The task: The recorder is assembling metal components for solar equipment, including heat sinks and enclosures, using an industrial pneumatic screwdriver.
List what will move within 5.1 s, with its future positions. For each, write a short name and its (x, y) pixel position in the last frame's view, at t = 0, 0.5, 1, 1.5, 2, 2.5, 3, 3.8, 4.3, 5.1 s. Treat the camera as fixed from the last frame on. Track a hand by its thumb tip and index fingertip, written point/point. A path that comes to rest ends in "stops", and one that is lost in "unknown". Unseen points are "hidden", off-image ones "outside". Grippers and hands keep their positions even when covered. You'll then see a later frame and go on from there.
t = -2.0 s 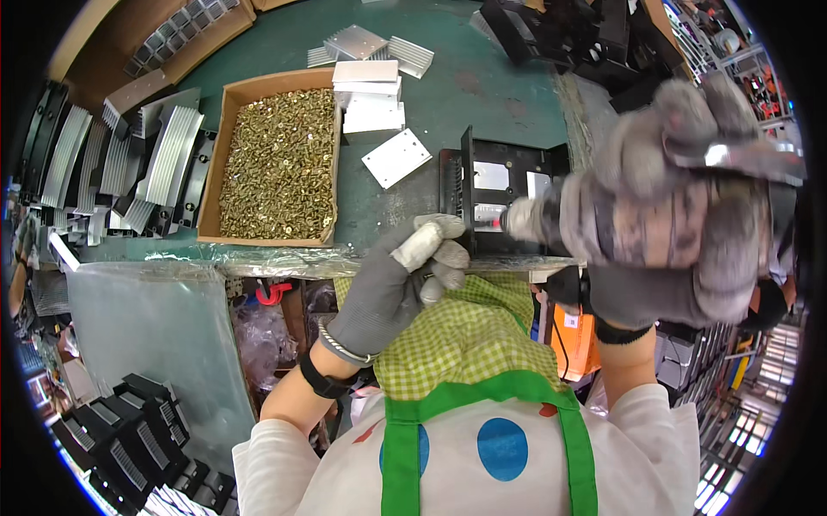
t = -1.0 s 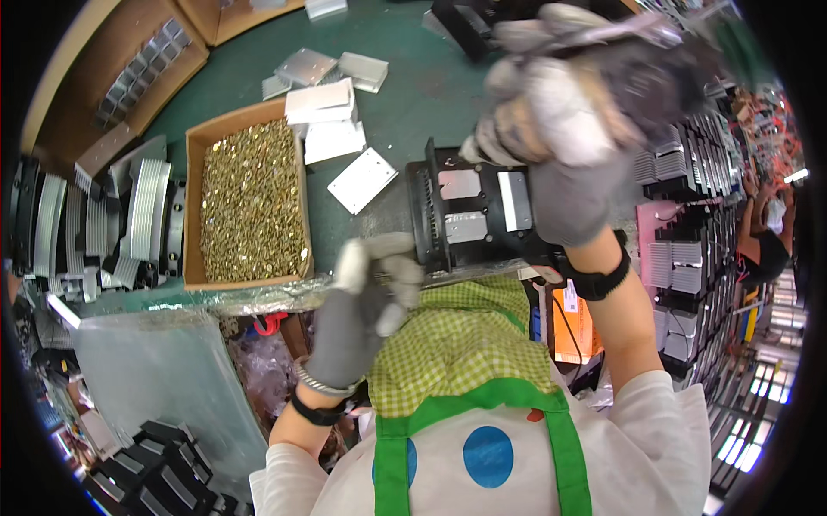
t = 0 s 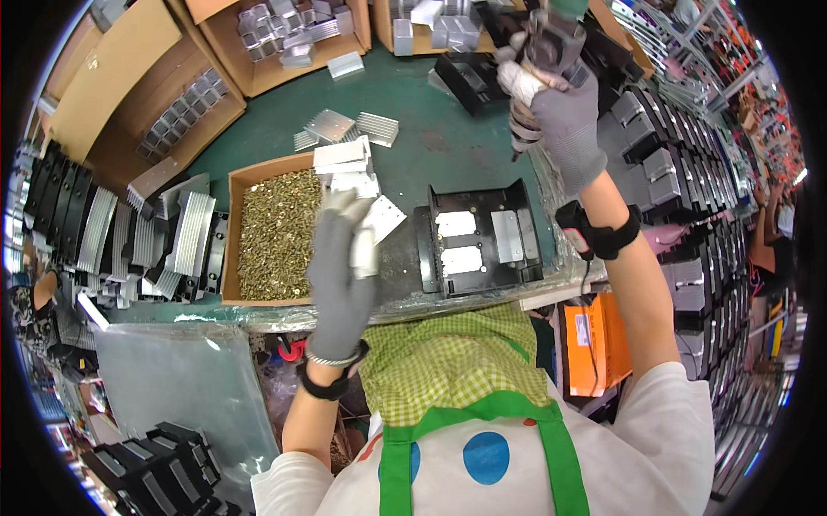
pneumatic screwdriver: (536, 88) (429, 90) (429, 90) (429, 90) hidden hidden hidden hidden hidden hidden
black enclosure with heat sinks attached: (483, 239) (474, 243) (495, 205) (160, 367) hidden (104, 463) (112, 497) stops
left hand: (365, 238)/(368, 203) (436, 208)/(427, 176) (437, 214)/(447, 185) (178, 409)/(184, 352) (225, 459)/(227, 436) (220, 449)/(222, 437) (226, 460)/(223, 445) (232, 462)/(226, 443) (235, 467)/(231, 453) (243, 457)/(213, 460)
right hand: (509, 86)/(504, 56) (539, 147)/(521, 164) (575, 78)/(561, 98) (163, 323)/(147, 283) unknown

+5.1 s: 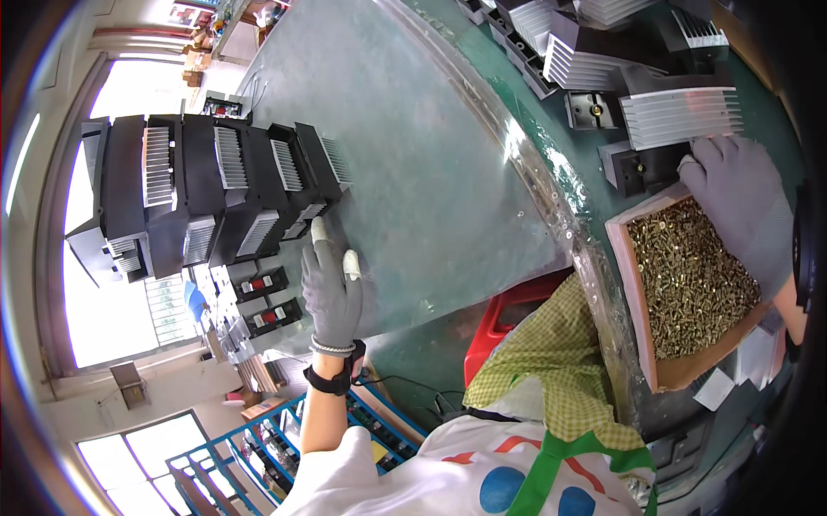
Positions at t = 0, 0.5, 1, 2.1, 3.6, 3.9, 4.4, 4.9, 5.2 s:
black enclosure with heat sinks attached: (106, 200) (106, 200) (106, 200) (106, 200) (106, 200) (121, 194) (129, 144) (111, 161) (111, 161)
stack of black enclosures: (239, 187) (239, 187) (239, 187) (239, 187) (239, 187) (246, 190) (229, 147) (229, 158) (229, 158)
left hand: (350, 256)/(315, 223) (371, 230)/(355, 202) (351, 234)/(313, 208) (356, 217)/(302, 187) (314, 220)/(325, 205) (328, 190)/(332, 192) (297, 149)/(311, 146) (298, 181)/(298, 174) (393, 221)/(398, 158)
right hand: (705, 185)/(698, 166) (737, 255)/(731, 245) (730, 278)/(721, 261) (724, 292)/(718, 278) (756, 350)/(761, 328) (747, 348)/(755, 326) unknown

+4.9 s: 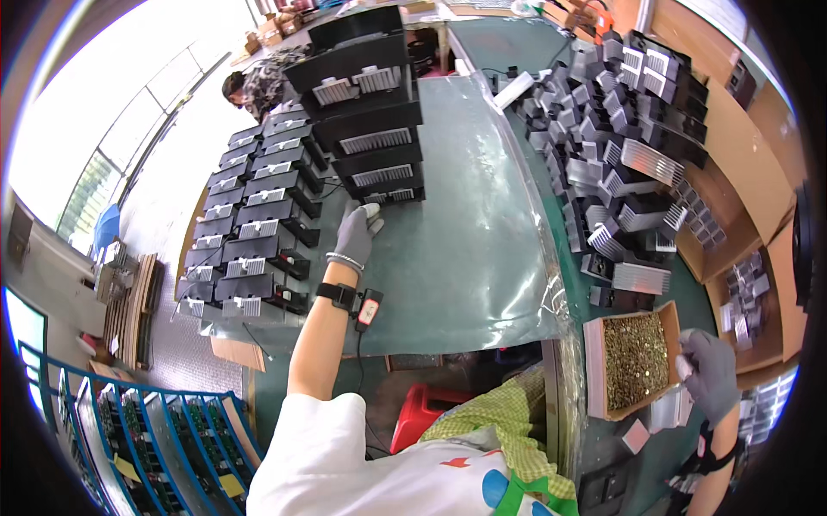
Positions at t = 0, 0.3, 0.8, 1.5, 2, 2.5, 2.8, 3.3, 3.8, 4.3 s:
small aluminium heat sink: hidden hidden (686, 405) (655, 434) (671, 458) (613, 488) (609, 490) (614, 494) stops
small aluminium heat sink: hidden hidden (679, 409) (667, 409) (659, 409) (663, 396) stops
small aluminium heat sink: hidden hidden (685, 413) (685, 413) (685, 413) (685, 413) (685, 413) (683, 413) (636, 488) (630, 479)
left hand: (366, 206)/(368, 201) (507, 269)/(511, 240) (644, 311)/(669, 277) (663, 426)/(659, 417) (639, 413)/(674, 392) (599, 482)/(630, 468) (575, 481)/(604, 476) (576, 478)/(606, 476) (600, 486)/(633, 466) (599, 479)/(622, 469)
right hand: (683, 364)/(685, 340) (707, 380)/(712, 360) (666, 506)/(679, 493) (646, 451)/(673, 432) (647, 474)/(676, 456) (575, 496)/(601, 481) (577, 499)/(600, 484) (666, 421)/(685, 405) (629, 485)/(646, 469) (617, 482)/(626, 473)

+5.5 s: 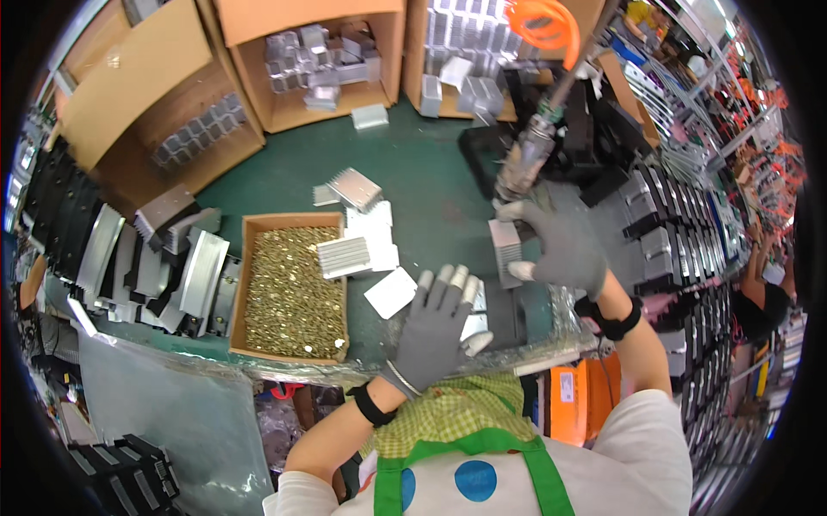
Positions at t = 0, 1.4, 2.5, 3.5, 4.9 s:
black metal enclosure: (485, 155) (486, 154) (561, 209) (495, 307) (559, 257)
long aluminium heat sink: (507, 252) (508, 310) stops
left hand: (490, 333)/(473, 279) (490, 333)/(472, 276) (457, 333)/(437, 280) (456, 291)/(433, 253) (461, 310)/(461, 272)
right hand: (520, 273)/(506, 218) (511, 192)/(510, 165) (574, 216)/(574, 184) (529, 298)/(528, 262) (586, 252)/(596, 225)

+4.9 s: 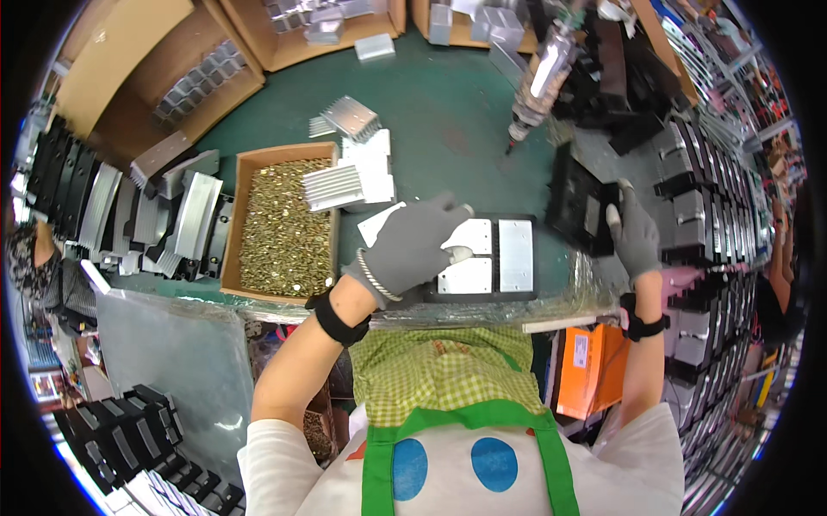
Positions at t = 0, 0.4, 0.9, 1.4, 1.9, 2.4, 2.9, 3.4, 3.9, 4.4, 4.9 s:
pneumatic screwdriver: (543, 80) (543, 80) (543, 80) (543, 80) (543, 80) (543, 80) (543, 80) (543, 80) (543, 80) (565, 123) (648, 227)
black metal enclosure: (581, 204) (562, 191) (562, 191) (562, 191) (562, 191) (586, 203) (503, 254) (491, 253) stops
small aluminium heat sink: (469, 236) (487, 228) (412, 202) (433, 195) (467, 169) stops
small aluminium heat sink: (373, 48) (373, 48) (378, 51) (412, 116) (464, 234) stops
handful of brass screws: hidden hidden hidden hidden hidden hidden hidden hidden hidden (296, 231) (269, 234)
left hand: (466, 252)/(469, 210) (467, 251)/(473, 195) (392, 225)/(383, 175) (398, 233)/(385, 174) (428, 275)/(417, 224) (444, 274)/(448, 235) (443, 262)/(412, 200) (459, 276)/(425, 215) (331, 251)/(310, 212) (293, 226)/(297, 210) (254, 233)/(275, 215)
right hand: (613, 203)/(626, 175) (465, 126)/(455, 88) (385, 61)/(384, 35) (484, 214)/(468, 186) (477, 251)/(475, 217) (604, 190)/(617, 161) (553, 248)/(563, 208) (535, 255)/(550, 214) (575, 138)/(599, 106) (561, 144)/(539, 107) (672, 222)/(647, 164)

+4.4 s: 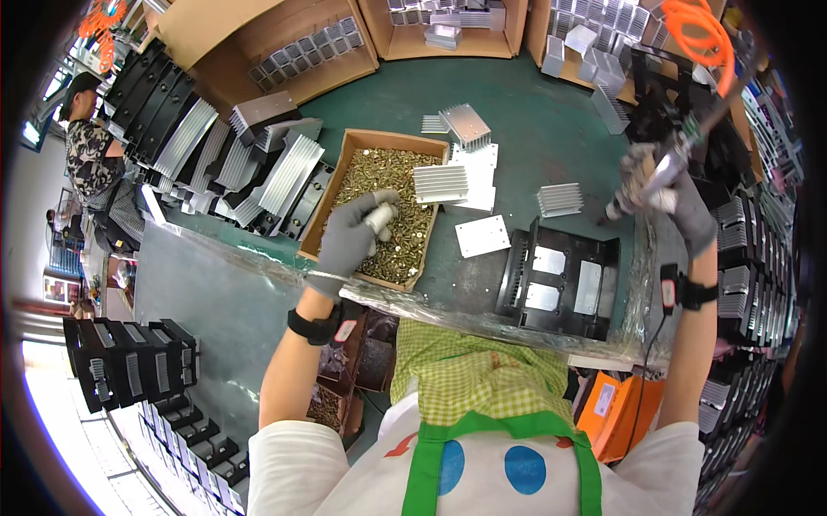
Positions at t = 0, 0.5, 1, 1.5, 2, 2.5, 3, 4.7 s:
pneumatic screwdriver: (653, 178) (700, 288) (653, 375) (654, 369) (650, 357) (624, 348) (609, 375) (616, 383)
handful of brass screws: (388, 215) (371, 211) (535, 364) (535, 367) hidden hidden hidden hidden
left hand: (387, 210)/(392, 197) (357, 206)/(381, 195) (547, 339)/(557, 362) (548, 332)/(555, 369) (429, 336)/(441, 358) (323, 362)/(333, 360) (464, 351)/(479, 369) (543, 328)/(547, 362)
right hand: (647, 196)/(633, 158) (721, 286)/(711, 230) (688, 423)/(709, 333) (684, 425)/(713, 347) (703, 365)/(711, 285) (667, 356)/(679, 269) (676, 395)/(680, 311) (632, 434)/(686, 348)

